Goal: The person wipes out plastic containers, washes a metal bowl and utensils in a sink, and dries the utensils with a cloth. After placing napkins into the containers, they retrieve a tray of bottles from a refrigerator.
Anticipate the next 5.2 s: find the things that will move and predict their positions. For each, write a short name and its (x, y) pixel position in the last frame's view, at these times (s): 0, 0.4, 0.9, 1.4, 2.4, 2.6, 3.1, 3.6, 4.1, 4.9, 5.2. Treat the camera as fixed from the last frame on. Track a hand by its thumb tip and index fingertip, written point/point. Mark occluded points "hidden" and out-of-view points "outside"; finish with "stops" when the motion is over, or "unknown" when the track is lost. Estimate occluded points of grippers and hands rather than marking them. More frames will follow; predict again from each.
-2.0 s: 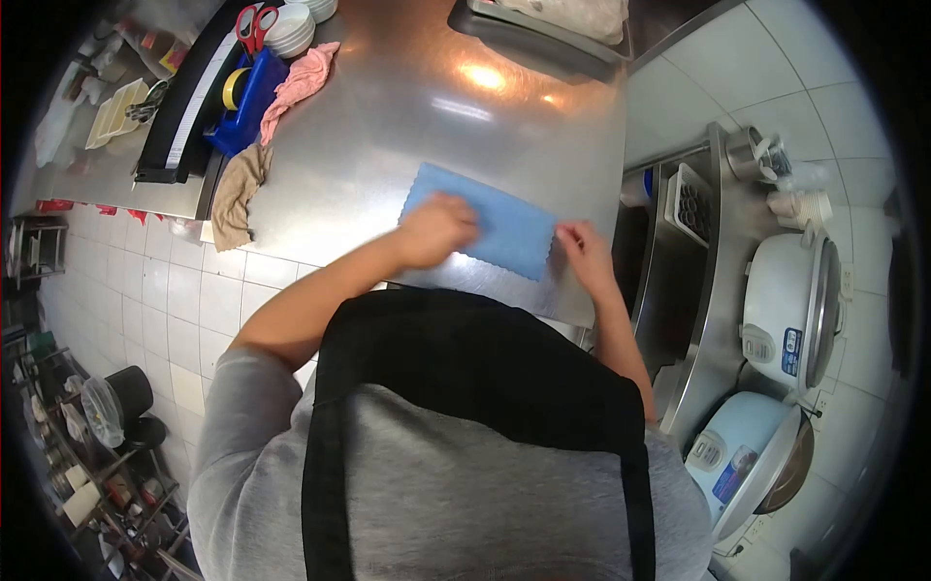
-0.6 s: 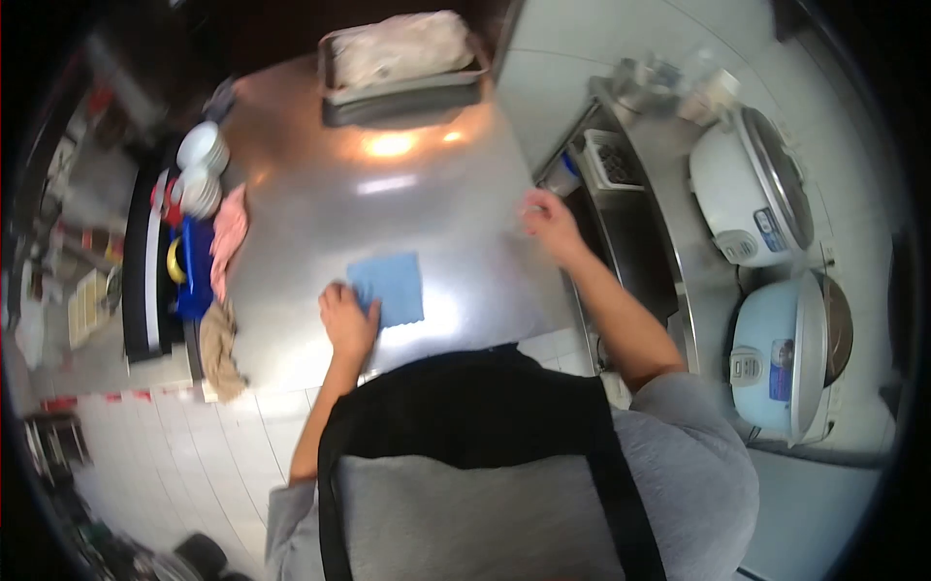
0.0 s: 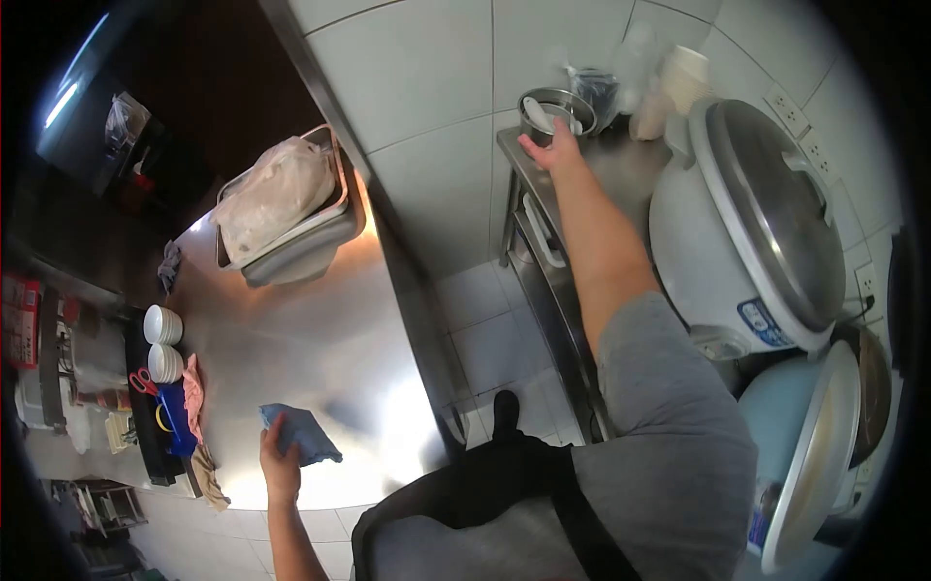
blue cloth: (301, 434) (366, 286) (511, 130) (536, 146) (545, 146) (546, 145) (522, 147) (522, 147) hidden hidden hidden
metal bowl with scoops: (557, 115) (555, 115) (585, 168) (604, 204) (602, 205) (595, 206) (562, 122) (548, 117) (553, 126) stops
left hand: (291, 450)/(284, 418) (357, 297)/(358, 253) (508, 128)/(506, 99) (563, 164)/(560, 144) (561, 167)/(559, 141) (567, 163)/(564, 139) (409, 330)/(391, 295) (354, 448)/(321, 425) (362, 580)/(354, 567) outside outside
right hand: (553, 119)/(548, 127) (555, 129)/(548, 128) (582, 196)/(578, 184) (614, 237)/(597, 233) (610, 236)/(591, 237) (606, 233)/(586, 234) (565, 142)/(555, 142) (546, 122)/(540, 140) (390, 543)/(397, 540) (334, 499)/(334, 487) (260, 540)/(253, 531)

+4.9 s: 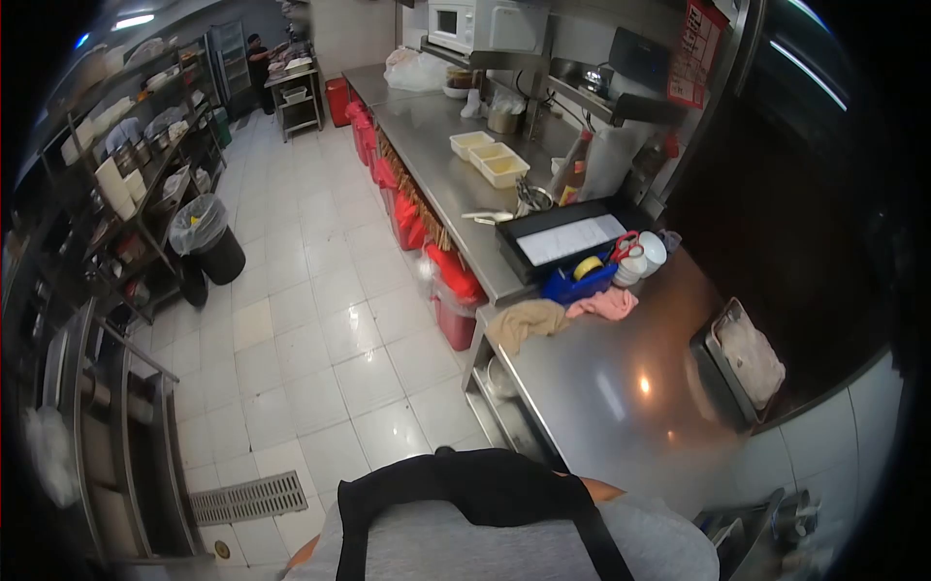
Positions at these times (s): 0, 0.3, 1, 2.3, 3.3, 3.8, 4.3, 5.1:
clear plastic pack of napkins: hidden hidden hidden outside (428, 104) stops
left hand: (377, 492)/(369, 486) (353, 428)/(345, 425) (291, 291)/(289, 292) (324, 158)/(323, 150) (397, 112)/(409, 101) (404, 115)/(412, 108) (405, 107)/(413, 104) (411, 96)/(421, 84)
right hand: (533, 473)/(538, 467) (454, 387)/(451, 370) (385, 230)/(388, 223) outside (433, 118)/(442, 110) (437, 104)/(436, 98) (417, 109)/(417, 107) (425, 105)/(429, 105)

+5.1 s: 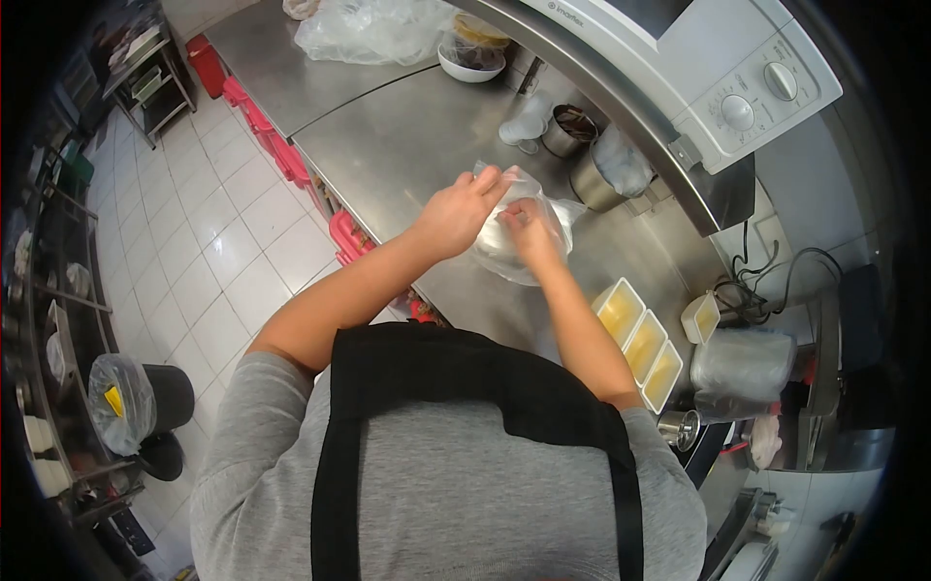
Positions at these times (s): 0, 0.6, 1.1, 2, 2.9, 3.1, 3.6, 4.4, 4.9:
clear plastic pack of napkins: (521, 225) (507, 222) outside hidden hidden hidden hidden hidden hidden
white paper napkin: hidden (536, 290) outside hidden (525, 382) (572, 395) (605, 416) (635, 318) (635, 246)
white plastic container with yellowed inside: (617, 314) (617, 314) (617, 314) (617, 314) (532, 325) (567, 362) (585, 364) (599, 313) (637, 241)
left hand: (479, 211)/(510, 172) (444, 233)/(458, 213) (442, 219)/(374, 137) (225, 256)/(165, 226) (525, 320)/(541, 318) (577, 356)/(586, 363) (603, 356)/(607, 358) (612, 306)/(610, 313) (614, 246)/(592, 234)
right hand: (504, 216)/(514, 216) (530, 277)/(546, 210) outside unknown

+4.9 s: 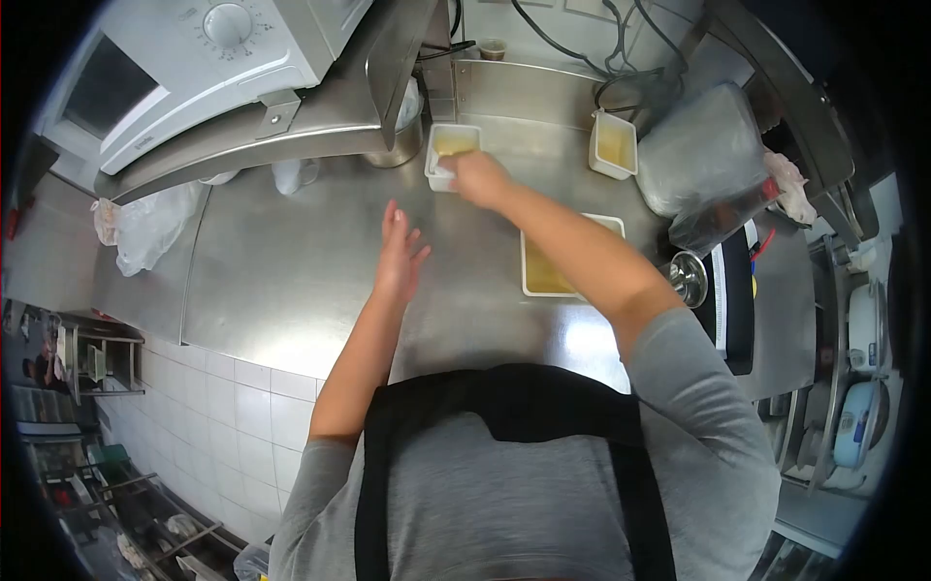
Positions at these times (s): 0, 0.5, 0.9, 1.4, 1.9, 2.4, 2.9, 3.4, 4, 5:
white paper napkin: (444, 168) (536, 254) (469, 350) (438, 401) (464, 344) (445, 296) (524, 149) (582, 208) (493, 357) (503, 348)
white plastic container with yellowed inside: (454, 154) (456, 148) (456, 148) (456, 148) (456, 148) (456, 148) (465, 132) stops
white plastic container with yellowed inside: (547, 264) (548, 249) (485, 311) (454, 330) (460, 311) (461, 261) (529, 131) (520, 135) stops
white plastic container with yellowed inside: (604, 240) (604, 240) (604, 240) (604, 240) (604, 240) (604, 240) (604, 240) (604, 240) (515, 301) (512, 334)
left hand: (396, 211)/(391, 205) (393, 261)/(403, 246) (442, 306)/(489, 301) (403, 322)/(452, 312) (420, 304)/(454, 296) (421, 251)/(468, 248) (456, 157)/(436, 137) (434, 177)/(418, 162) (471, 296)/(516, 298) (463, 320)/(509, 321)
right hand: (454, 184)/(444, 171) (534, 296)/(542, 273) (487, 418)/(460, 359) (466, 465)/(439, 401) (459, 418)/(452, 358) (445, 356)/(450, 322) (533, 168)/(528, 151) (605, 223)/(600, 210) (505, 441)/(491, 380) (491, 400)/(513, 341)

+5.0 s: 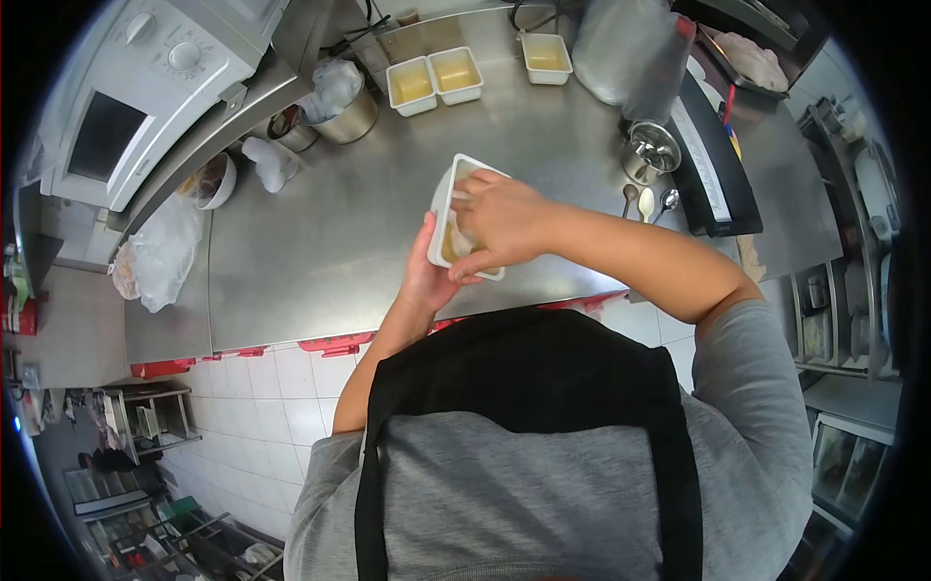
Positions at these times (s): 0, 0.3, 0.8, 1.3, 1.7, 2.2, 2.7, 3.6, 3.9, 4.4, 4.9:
white paper napkin: (461, 227) (450, 225) (488, 176) (517, 141) (542, 58) (510, 98) (448, 187) hidden hidden (534, 59) (515, 45)
white plastic container with yellowed inside: (470, 216) (465, 201) (460, 195) (504, 118) (504, 131) (504, 131) (504, 131) (502, 135) (515, 75) (493, 49) (494, 54)
white plastic container with yellowed inside: (545, 58) (545, 58) (545, 58) (545, 58) (544, 52) (474, 139) (447, 177) (586, 56) (574, 54) (524, 30) (513, 15)
left hand: (420, 214)/(469, 210) (416, 203)/(463, 193) (421, 188)/(451, 186) (440, 129)/(445, 130) (409, 131)/(415, 131) (427, 126)/(471, 119) (394, 173)/(442, 161) (525, 178)/(531, 156) (513, 102)/(521, 94) (508, 75)/(506, 57) (420, 100)/(431, 81)
right hand: (460, 275)/(475, 224) (466, 294)/(456, 229) (470, 260)/(460, 192) (530, 164)/(525, 152) (545, 80)/(552, 70) (496, 203)/(476, 172) (493, 278)/(463, 202) (608, 110)/(595, 100) (593, 90)/(587, 89) (547, 62)/(543, 56) (501, 80)/(506, 76)

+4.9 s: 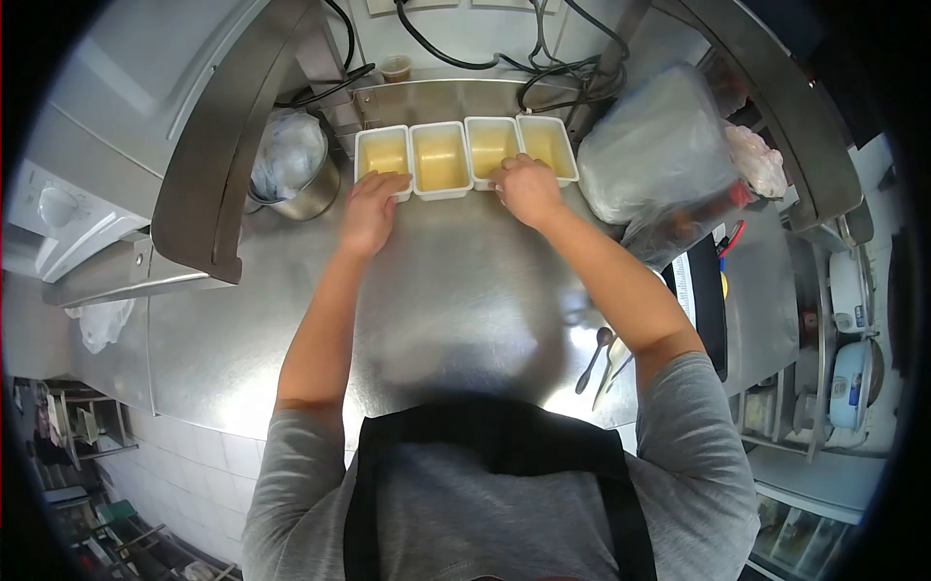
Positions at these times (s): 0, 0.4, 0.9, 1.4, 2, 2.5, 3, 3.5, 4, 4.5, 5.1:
white paper napkin: (522, 143) (507, 126) (497, 139) (489, 150) (533, 194) (591, 200) hidden hidden hidden (510, 182) (537, 302)
left hand: (391, 199)/(408, 177) (436, 197)/(447, 175) (425, 194)/(438, 183) (440, 188)/(441, 180) (487, 196)/(500, 173) (481, 185)/(493, 180) (430, 189)/(426, 151) (412, 192)/(406, 173) (417, 189)/(411, 162) (430, 191)/(426, 163) (426, 199)/(403, 159)
right hand: (494, 189)/(500, 183) (512, 134)/(515, 124) (485, 160)/(484, 158) (484, 133)/(476, 136) (536, 173)/(531, 168) (576, 186)/(577, 177) (557, 178)/(555, 154) (473, 185)/(488, 178) (548, 175)/(544, 163) (512, 189)/(512, 176) (564, 307)/(547, 282)

